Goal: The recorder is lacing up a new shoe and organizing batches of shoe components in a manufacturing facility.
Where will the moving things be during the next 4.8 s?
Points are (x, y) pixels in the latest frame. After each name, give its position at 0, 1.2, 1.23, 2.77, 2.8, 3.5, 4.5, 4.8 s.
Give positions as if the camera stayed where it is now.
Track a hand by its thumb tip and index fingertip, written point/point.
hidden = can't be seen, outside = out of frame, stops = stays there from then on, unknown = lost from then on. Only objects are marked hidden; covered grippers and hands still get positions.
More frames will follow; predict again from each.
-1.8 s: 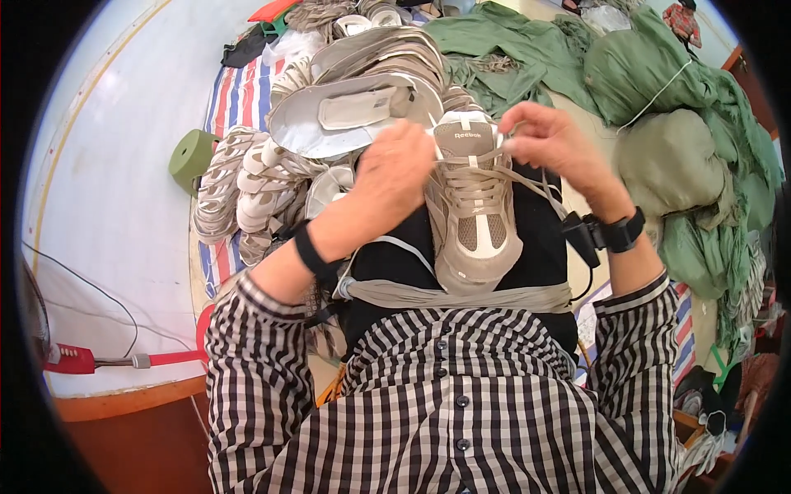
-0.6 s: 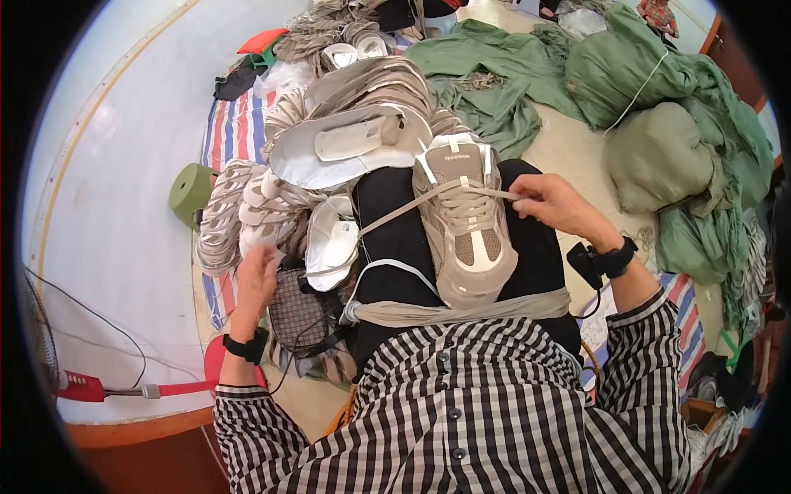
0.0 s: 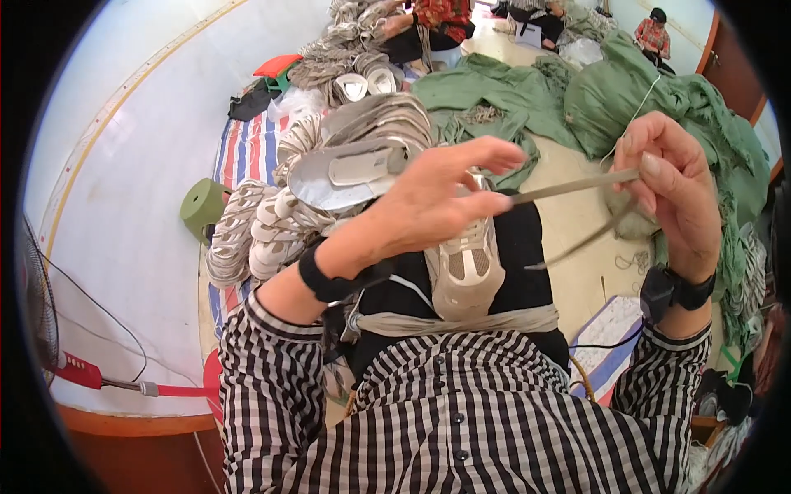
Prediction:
flat beige shoelace: (556, 190) (431, 238) (431, 238) (455, 222) (454, 223) (461, 221) (471, 210) (483, 207)
left hand: (498, 192)/(518, 156) (424, 230)/(440, 206) (427, 233)/(444, 213) (438, 205)/(430, 207) (436, 207)/(427, 208) (449, 207)/(443, 204) (431, 205)/(432, 208) (459, 217)/(459, 216)
right hand: (646, 156)/(624, 146) (434, 250)/(431, 247) (438, 249)/(435, 247) (469, 186)/(464, 178) (469, 186)/(464, 177) (471, 193)/(468, 178) (544, 197)/(552, 193) (673, 211)/(671, 195)

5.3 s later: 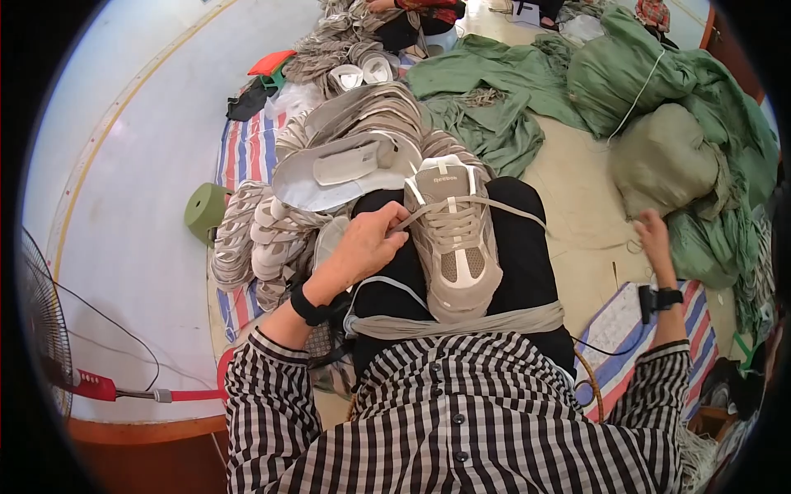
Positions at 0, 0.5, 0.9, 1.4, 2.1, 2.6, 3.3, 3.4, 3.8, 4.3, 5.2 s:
left hand: (402, 233)/(402, 219) (361, 232)/(360, 239) (342, 230)/(336, 233) (302, 262)/(300, 260) (242, 300)/(244, 299) (287, 257)/(288, 251) (411, 213)/(414, 211) (411, 212)/(413, 210) (415, 215)/(415, 212) (416, 211)/(417, 206) (418, 203)/(427, 198)
right hand: (639, 225)/(640, 216) (509, 215)/(508, 208) (539, 202)/(535, 199) (630, 230)/(628, 227) (667, 266)/(666, 264) (536, 200)/(535, 204) (488, 200)/(491, 200) (489, 199)/(493, 199) (497, 195)/(495, 193) (489, 187)/(485, 187) (487, 196)/(488, 194)

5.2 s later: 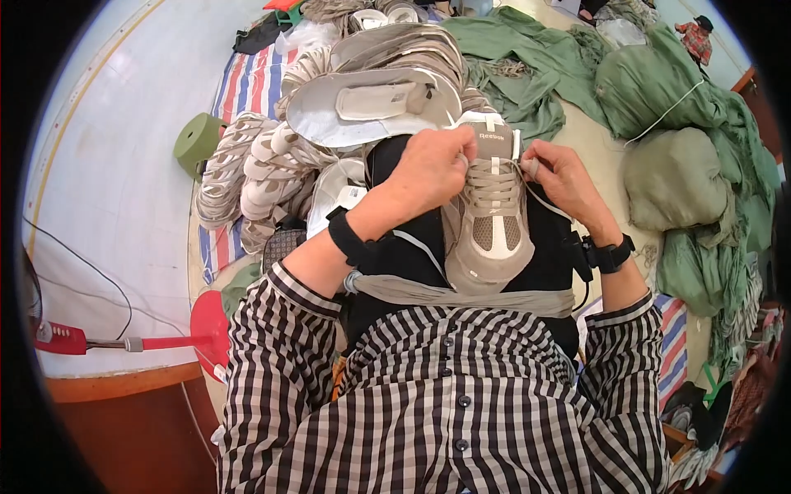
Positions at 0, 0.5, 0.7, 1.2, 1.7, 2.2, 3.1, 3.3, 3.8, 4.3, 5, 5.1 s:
flat beige shoelace: (492, 177) (490, 180) (490, 180) (489, 183) (488, 180) (488, 181) (486, 194) (484, 193) (481, 191) (483, 193) (486, 188) (540, 311)
left hand: (452, 156)/(463, 153) (452, 145)/(470, 124) (449, 169)/(461, 149) (446, 169)/(458, 162) (447, 171)/(455, 166) (442, 169)/(445, 166) (447, 181)/(449, 174) (447, 179)/(449, 174) (447, 172)/(443, 176) (454, 171)/(447, 171) (490, 362)/(520, 349) (531, 436)/(560, 424)
right hand: (526, 165)/(526, 164) (545, 138)/(537, 126) (527, 165)/(519, 151) (529, 170)/(528, 165) (525, 168)/(530, 165) (526, 177)/(525, 167) (512, 176)/(514, 170) (515, 177)/(516, 169) (495, 160)/(500, 165) (497, 156)/(499, 163) (408, 109)/(420, 124) (246, 169)/(266, 178)

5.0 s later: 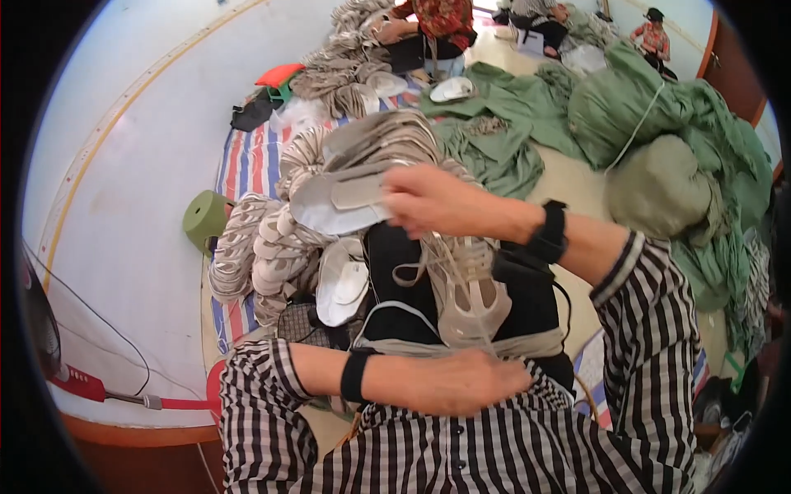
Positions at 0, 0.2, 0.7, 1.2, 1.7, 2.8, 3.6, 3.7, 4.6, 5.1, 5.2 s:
flat beige shoelace: (455, 259) (499, 349) (466, 243) (467, 236) (464, 238) (459, 237) (467, 234) stops
left hand: (481, 398)/(505, 384) (523, 454)/(547, 440) (512, 54)/(508, 39) (412, 250)/(412, 236) (381, 239)/(387, 229) (298, 257)/(302, 241) (429, 237)/(428, 235) (428, 239)/(431, 235) (394, 230)/(400, 220) (322, 254)/(329, 245) (290, 256)/(294, 250)
right hand: (387, 204)/(398, 215) (273, 265)/(287, 270) (511, 259)/(506, 244) (524, 210)/(527, 211) (527, 222)/(530, 225) (512, 214)/(512, 220) (512, 211)/(511, 205) (543, 199)/(543, 191) (606, 189)/(603, 180) (604, 218)/(605, 220) (607, 233)/(608, 237)

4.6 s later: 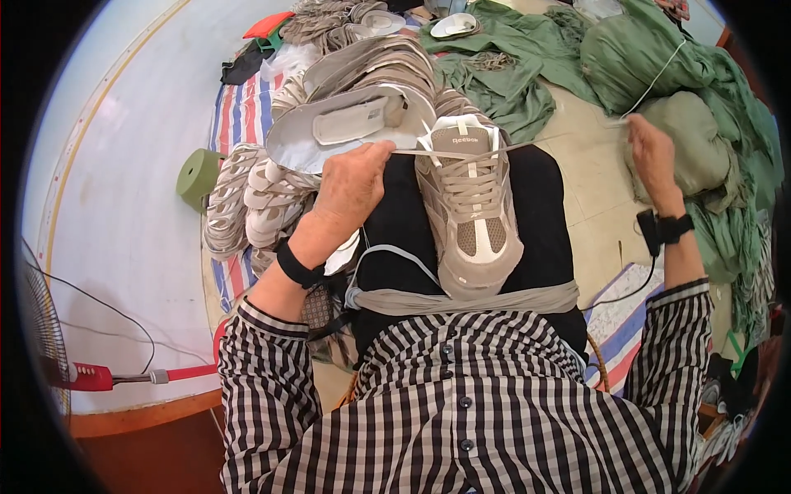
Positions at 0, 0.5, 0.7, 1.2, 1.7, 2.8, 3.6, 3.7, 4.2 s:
left hand: (385, 164)/(391, 152) (307, 198)/(313, 187) (274, 204)/(276, 196) (231, 223)/(231, 225) (229, 221)/(230, 222) (414, 174)/(419, 170) (417, 170)/(421, 164) (421, 167)/(426, 162) (420, 166)/(438, 149)
right hand: (630, 131)/(626, 121) (625, 164)/(626, 165) (628, 181)/(629, 184) (639, 179)/(643, 178) (669, 166)/(666, 164) (512, 159)/(506, 152) (508, 153)/(508, 148) (508, 152)/(508, 149) (515, 151)/(497, 131)

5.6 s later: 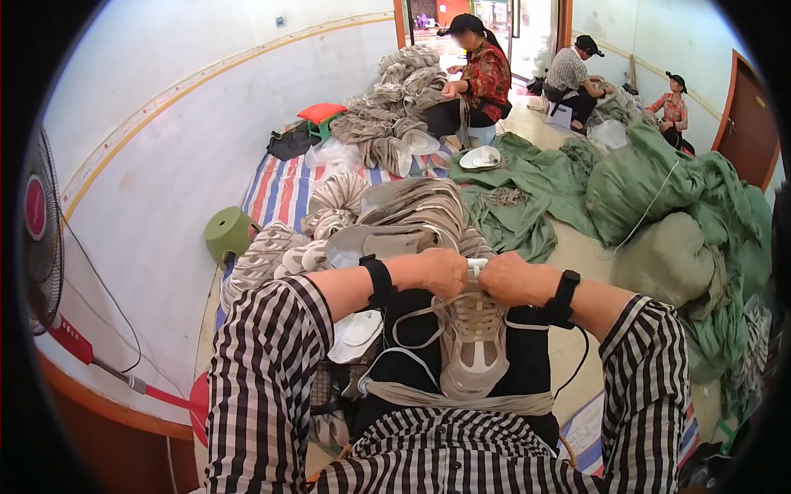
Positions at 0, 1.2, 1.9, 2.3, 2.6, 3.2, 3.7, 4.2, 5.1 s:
flat beige shoelace: (470, 311) (484, 352) (478, 302) (483, 294) (481, 293) (470, 297) (477, 307) (478, 298) (480, 299)
left hand: (454, 292)/(451, 293) (509, 446)/(532, 433) (466, 251)/(466, 241) (452, 288)/(455, 282) (442, 283)/(441, 279) (378, 287)/(378, 283) (453, 300)/(452, 294) (436, 294)/(438, 292) (437, 285)/(449, 278)
right hand: (496, 291)/(496, 289) (388, 303)/(389, 301) (522, 323)/(517, 308) (533, 260)/(527, 261) (535, 267)/(530, 268) (507, 296)/(513, 299) (482, 284)/(476, 273) (496, 277)/(499, 272) (520, 291)/(527, 296)

